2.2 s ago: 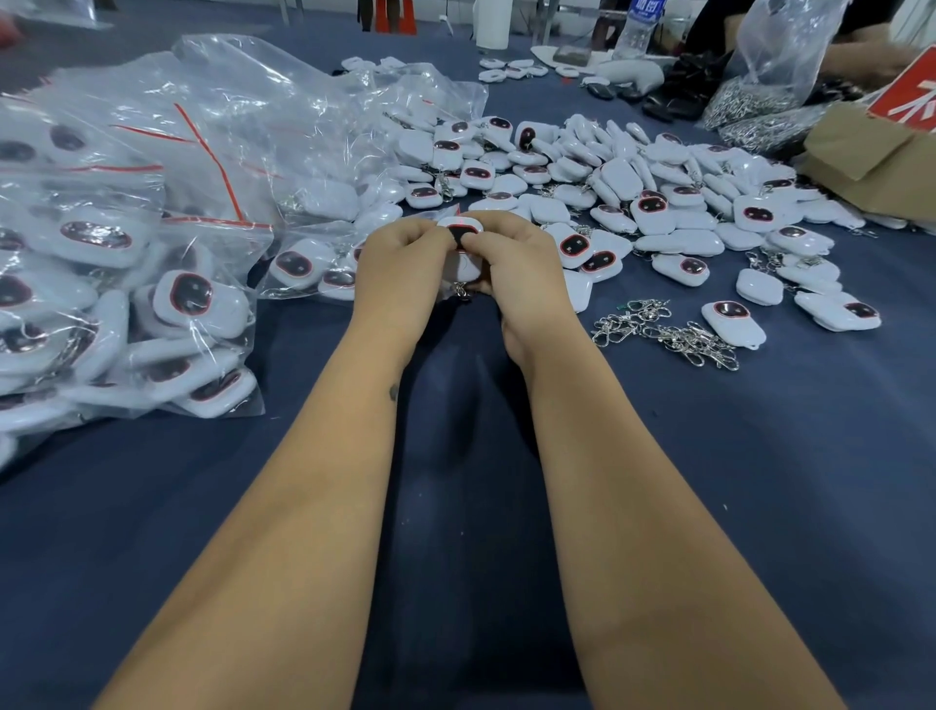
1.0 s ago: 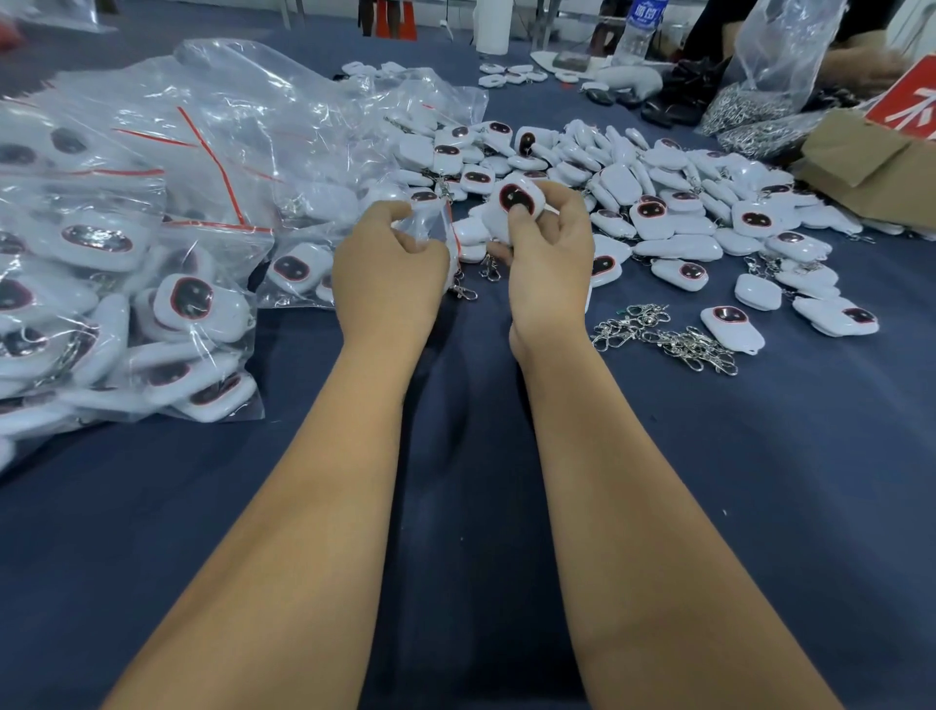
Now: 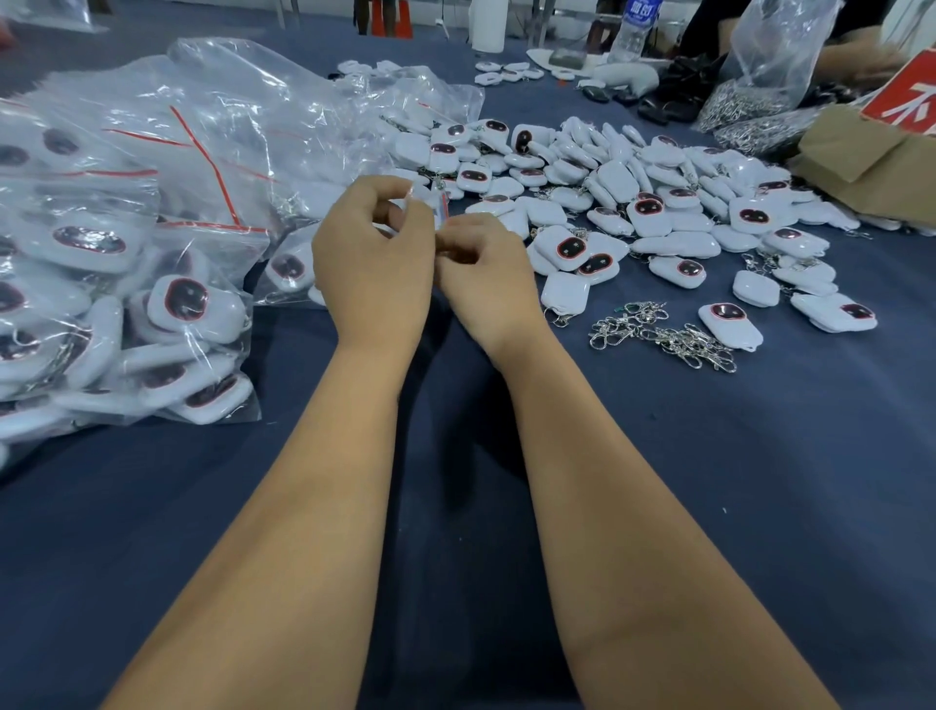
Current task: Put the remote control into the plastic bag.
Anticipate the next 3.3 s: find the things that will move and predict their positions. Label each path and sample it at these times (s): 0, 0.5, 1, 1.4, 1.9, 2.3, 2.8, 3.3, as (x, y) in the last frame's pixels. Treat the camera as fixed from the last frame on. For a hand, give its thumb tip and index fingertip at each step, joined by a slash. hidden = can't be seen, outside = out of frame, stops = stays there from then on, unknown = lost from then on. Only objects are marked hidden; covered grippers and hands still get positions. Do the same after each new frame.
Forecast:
clear zip bag with red seal: (329, 256) (384, 246) (355, 265) (333, 260) (340, 261) stops
white keychain remote control: hidden hidden hidden (511, 225) (511, 225) (509, 229) (488, 215) (468, 232)
left hand: (409, 200)/(417, 187) (382, 195)/(396, 179) (433, 238)/(442, 221) (389, 231)/(398, 216) (395, 259)/(428, 227) (399, 258)/(432, 230) (418, 244)/(444, 221) (430, 247)/(457, 237)
right hand: (434, 266)/(417, 253) (470, 256)/(434, 241) (483, 253)/(484, 214) (486, 270)/(480, 240) (460, 265)/(462, 243) (466, 269)/(492, 232) (513, 200)/(490, 217) (461, 255)/(467, 220)

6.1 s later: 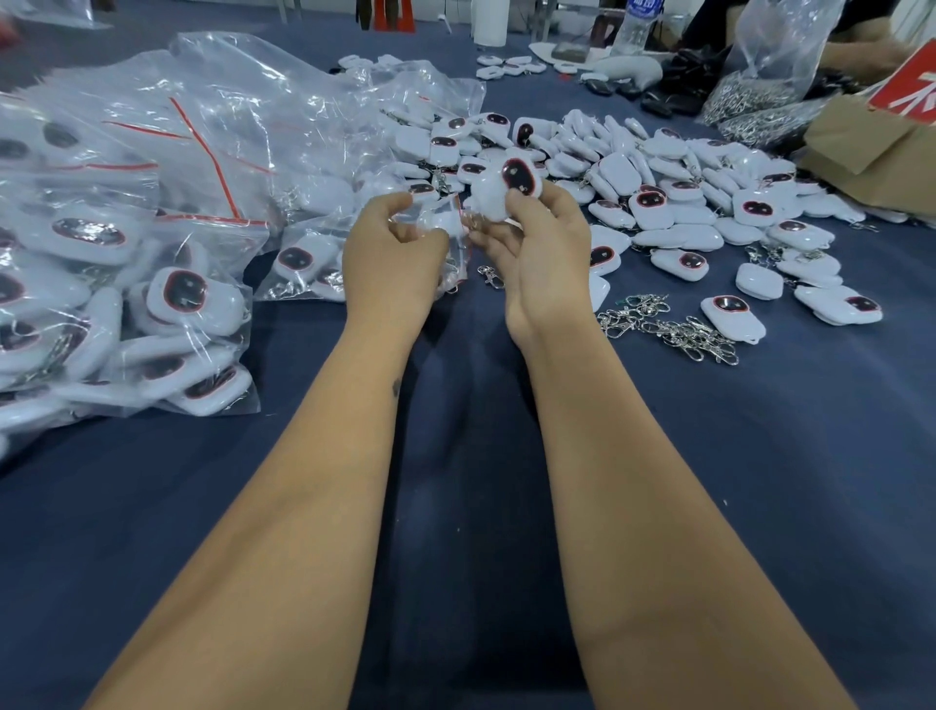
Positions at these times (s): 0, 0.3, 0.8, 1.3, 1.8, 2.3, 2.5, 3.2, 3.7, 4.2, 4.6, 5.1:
clear zip bag with red seal: (358, 252) (345, 251) (357, 251) (354, 253) (347, 257) (344, 257) (345, 257) (344, 258) (344, 258) (346, 258) (349, 251) (340, 246)
white keychain remote control: (506, 186) (462, 206) (450, 257) (446, 260) hidden hidden hidden hidden hidden hidden hidden hidden
white keychain remote control: (567, 239) (567, 239) (549, 230) (531, 221) (479, 218) (467, 233) (468, 234) (468, 235) (468, 236) (467, 235) (498, 199) hidden
left hand: (432, 235)/(422, 194) (413, 216)/(434, 205) (434, 223)/(440, 202) (408, 239)/(422, 190) (430, 238)/(461, 208) (443, 239)/(467, 215) (454, 228)/(466, 214) (451, 228)/(466, 213) (456, 224)/(466, 227) (457, 225)/(467, 230) (423, 231)/(410, 186) (419, 190)/(431, 187)
right hand: (503, 204)/(512, 188) (464, 221)/(469, 203) (519, 225)/(510, 194) (527, 249)/(542, 188) (483, 217)/(484, 187) (466, 264)/(461, 221) (460, 263)/(459, 222) (472, 234)/(462, 222) (474, 239)/(467, 223) (473, 244)/(459, 224) (497, 212)/(511, 196) (419, 249)/(390, 278)

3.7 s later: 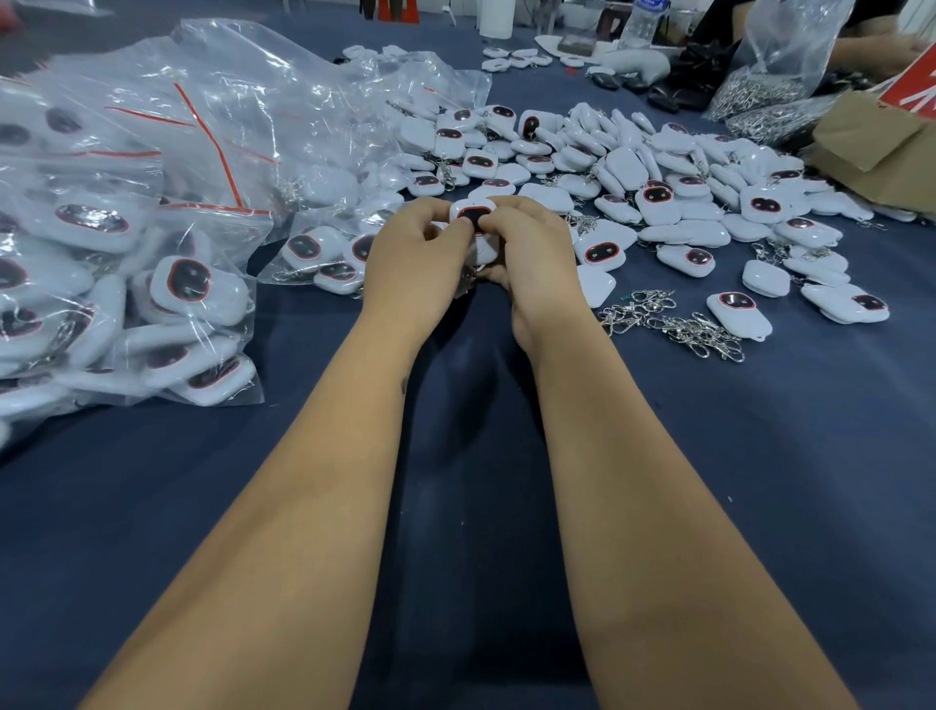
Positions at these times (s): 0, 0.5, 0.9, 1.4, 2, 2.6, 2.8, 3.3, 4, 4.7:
white keychain remote control: (474, 228) (473, 227) (505, 191) hidden hidden hidden hidden hidden hidden hidden
white keychain remote control: hidden hidden hidden (552, 240) (540, 239) (491, 209) (484, 218) (476, 221) (471, 222) (469, 225)
left hand: (462, 216)/(472, 219) (463, 217)/(473, 222) (428, 223)/(416, 177) (425, 181)/(438, 178) (421, 216)/(426, 188) (409, 224)/(434, 195) (439, 230)/(470, 240) (453, 229)/(462, 258) (458, 223)/(464, 237) (464, 222)/(471, 234)
right hand: (479, 231)/(473, 215) (479, 236)/(465, 216) (504, 204)/(518, 189) (424, 241)/(395, 270) (531, 255)/(525, 235) (525, 201)/(505, 189) (512, 189)/(482, 194) (476, 245)/(472, 187) (477, 228)/(463, 197) (474, 232)/(455, 203)

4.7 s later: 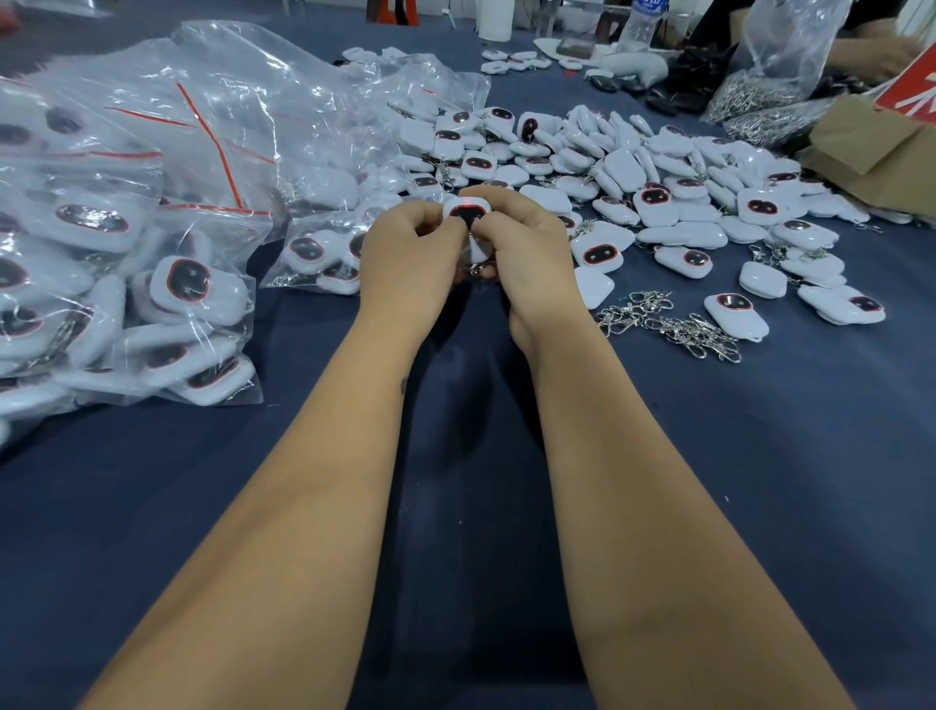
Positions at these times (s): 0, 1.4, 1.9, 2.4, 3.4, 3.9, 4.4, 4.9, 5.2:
white keychain remote control: (598, 258) (598, 258) (585, 249) (497, 195) (486, 210) (479, 214) (478, 202) (475, 218) (474, 218)
left hand: (462, 223)/(470, 235) (432, 199)/(442, 195) (431, 212)/(443, 202) (435, 235)/(459, 209) (460, 219)/(456, 209) (468, 209)/(472, 215) (461, 232)/(465, 233) (468, 239)/(473, 234) (468, 238)/(473, 234)
right hand: (473, 233)/(454, 204) (452, 228)/(426, 223) (551, 269)/(529, 228) (488, 213)/(484, 185) (486, 232)/(472, 210) (485, 202)/(478, 193) (488, 221)/(496, 180) (482, 218)/(498, 184) (481, 217)/(493, 185)

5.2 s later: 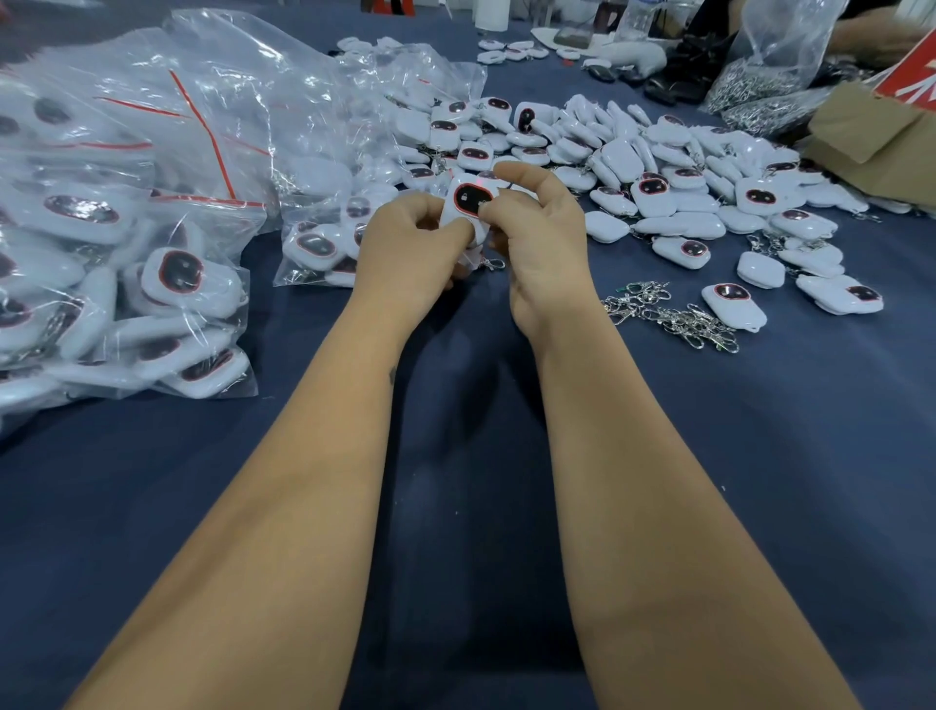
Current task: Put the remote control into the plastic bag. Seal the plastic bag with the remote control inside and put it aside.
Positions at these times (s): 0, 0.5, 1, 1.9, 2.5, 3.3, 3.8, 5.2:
clear zip bag with red seal: (351, 239) (350, 239) (335, 234) (470, 260) (448, 258) (455, 260) (456, 264) (437, 259)
left hand: (464, 228)/(469, 225) (465, 221)/(478, 227) (431, 194)/(450, 168) (456, 179)/(469, 213) (381, 147)/(453, 179) (394, 170)/(402, 175) (393, 168)/(390, 171) (353, 176)/(385, 201)
right hand: (476, 207)/(488, 174) (478, 209)/(474, 180) (440, 212)/(422, 233) (517, 188)/(552, 151) (504, 164)/(483, 167) (508, 175)/(507, 185) (483, 182)/(481, 185) (448, 152)/(443, 139)

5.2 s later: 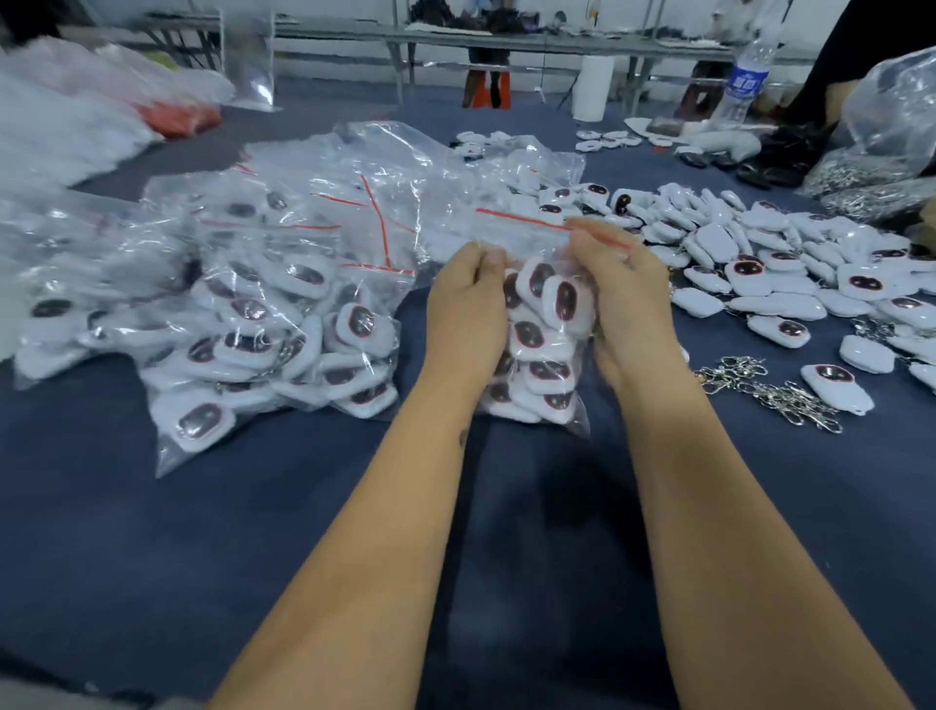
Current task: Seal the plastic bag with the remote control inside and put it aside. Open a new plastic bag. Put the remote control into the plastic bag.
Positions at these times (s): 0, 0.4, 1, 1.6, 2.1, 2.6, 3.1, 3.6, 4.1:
clear zip bag with red seal: (541, 322) (285, 209) (275, 248) stops
second clear zip bag with red seal: hidden hidden (452, 186) (581, 200) (467, 190) (510, 266) (499, 267) (489, 273) (484, 272)
white keychain remote control: hidden (602, 272) (602, 272) (618, 267) (631, 264) (609, 287) (602, 264) (579, 278) (573, 295)
left hand: (489, 257)/(513, 277) (232, 155)/(189, 88) (458, 231)/(423, 184) (574, 230)/(558, 220) (442, 239)/(434, 195) (539, 296)/(536, 294) (537, 311)/(547, 294) (516, 291)/(519, 259) (541, 284)/(560, 259)
right hand: (566, 240)/(563, 231) (453, 251)/(437, 236) (461, 243)/(457, 221) (566, 265)/(563, 227) (600, 302)/(580, 298) (613, 308)/(600, 301) (599, 271)/(608, 255) (573, 287)/(568, 270) (567, 311)/(571, 276)

